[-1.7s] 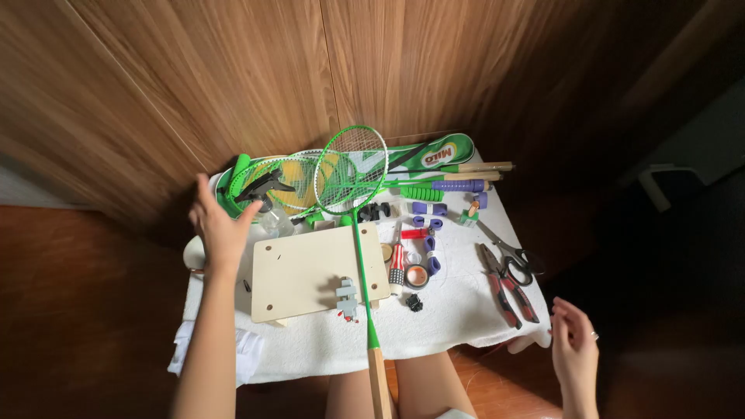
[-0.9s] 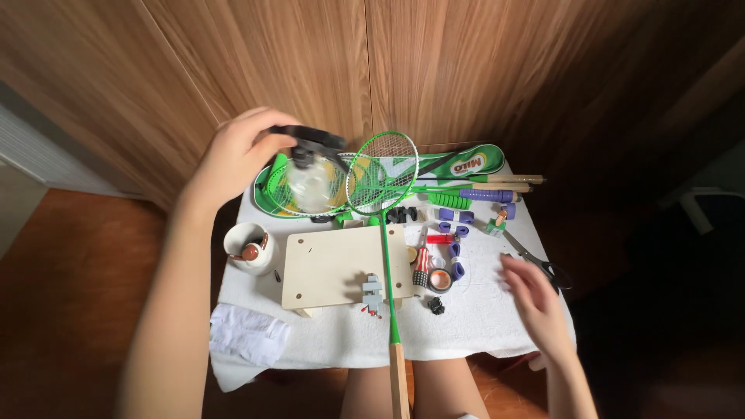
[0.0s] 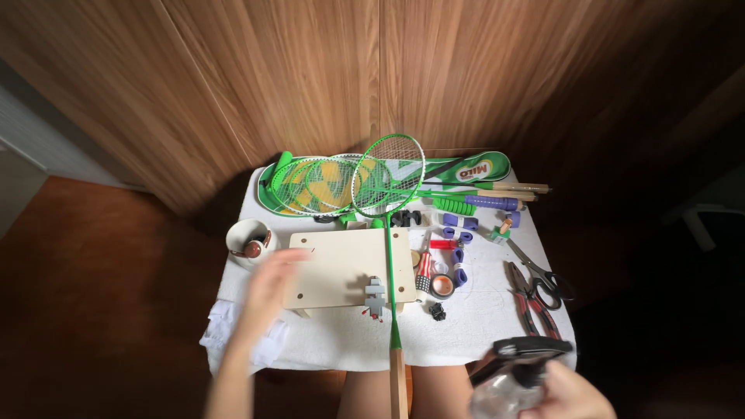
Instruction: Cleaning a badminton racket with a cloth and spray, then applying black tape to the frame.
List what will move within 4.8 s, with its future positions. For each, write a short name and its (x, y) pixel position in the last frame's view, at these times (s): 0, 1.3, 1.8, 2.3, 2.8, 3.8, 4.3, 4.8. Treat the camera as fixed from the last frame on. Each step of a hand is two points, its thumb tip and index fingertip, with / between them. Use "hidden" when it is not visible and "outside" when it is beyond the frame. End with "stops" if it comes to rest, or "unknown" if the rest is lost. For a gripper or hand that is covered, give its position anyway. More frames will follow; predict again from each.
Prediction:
clear spray bottle with black trigger: (512, 384) (456, 352) (461, 361) (470, 368) (478, 397) (484, 387) (481, 368) (468, 368)
white cleaning cloth: (242, 338) (378, 273) (396, 258) (403, 281) (408, 298) (410, 319) (397, 273) (395, 272)
left hand: (292, 270)/(303, 261) (362, 285)/(359, 268) (386, 283)/(385, 257) (397, 295)/(398, 282) (408, 301)/(408, 283) (405, 288)/(406, 298) (378, 264)/(401, 269) (366, 262)/(390, 256)
right hand: (512, 416)/(489, 354) (430, 356)/(425, 312) (428, 359)/(426, 313) (445, 373)/(439, 324) (469, 418)/(444, 378) (461, 404)/(447, 335) (454, 358)/(450, 318) (435, 369)/(434, 332)

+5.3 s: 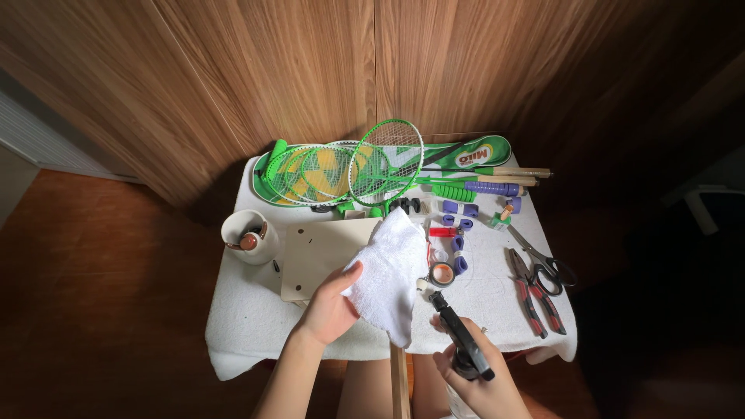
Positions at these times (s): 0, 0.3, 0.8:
clear spray bottle with black trigger: (468, 362) (451, 377) (455, 362)
white cleaning cloth: (389, 275) (384, 276) (375, 287)
left hand: (356, 264)/(382, 255) (352, 265)/(379, 257) (336, 280)/(360, 269)
right hand: (435, 362)/(434, 316) (429, 383)/(423, 344) (427, 366)/(425, 334)

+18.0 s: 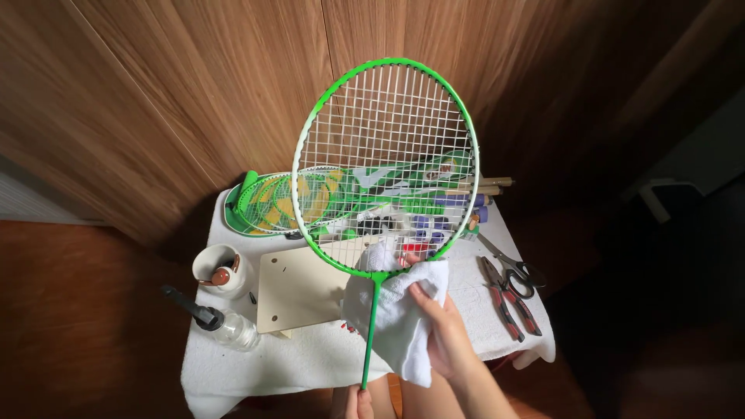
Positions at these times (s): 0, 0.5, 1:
right hand: (418, 289)/(414, 265) (420, 296)/(417, 258) (433, 293)/(412, 281)

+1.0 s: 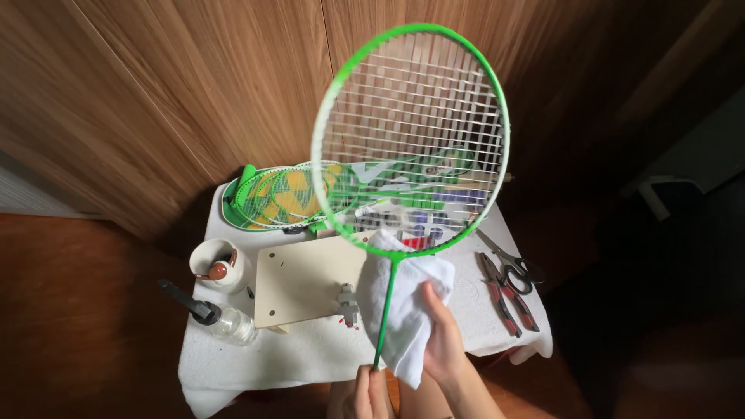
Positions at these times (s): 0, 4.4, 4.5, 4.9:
white cleaning cloth: (404, 307) (457, 295) (458, 300) (475, 304)
green badminton racket with bare wooden handle: (395, 265) hidden hidden outside
right hand: (430, 289)/(409, 277) (419, 332)/(438, 288) (423, 331)/(452, 289) (471, 324)/(500, 292)

